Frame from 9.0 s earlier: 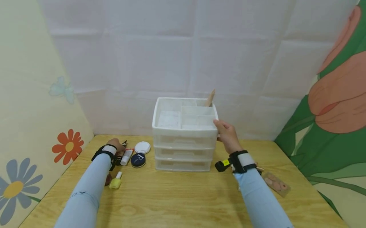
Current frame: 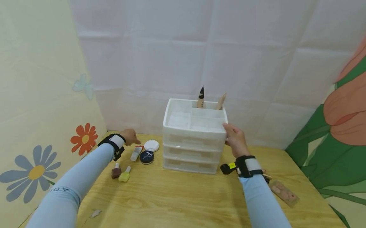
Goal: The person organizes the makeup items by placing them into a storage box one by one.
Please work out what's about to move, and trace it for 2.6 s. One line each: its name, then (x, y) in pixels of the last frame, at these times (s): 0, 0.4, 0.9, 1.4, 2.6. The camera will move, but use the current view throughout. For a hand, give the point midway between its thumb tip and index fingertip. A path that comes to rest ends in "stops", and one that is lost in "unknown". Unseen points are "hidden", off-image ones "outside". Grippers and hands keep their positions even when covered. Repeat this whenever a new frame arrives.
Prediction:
white tube with orange end: (136, 153) (136, 153) (135, 155) (137, 155) (128, 137)
left hand: (145, 144) (144, 146) (146, 149) (147, 151) (139, 135)

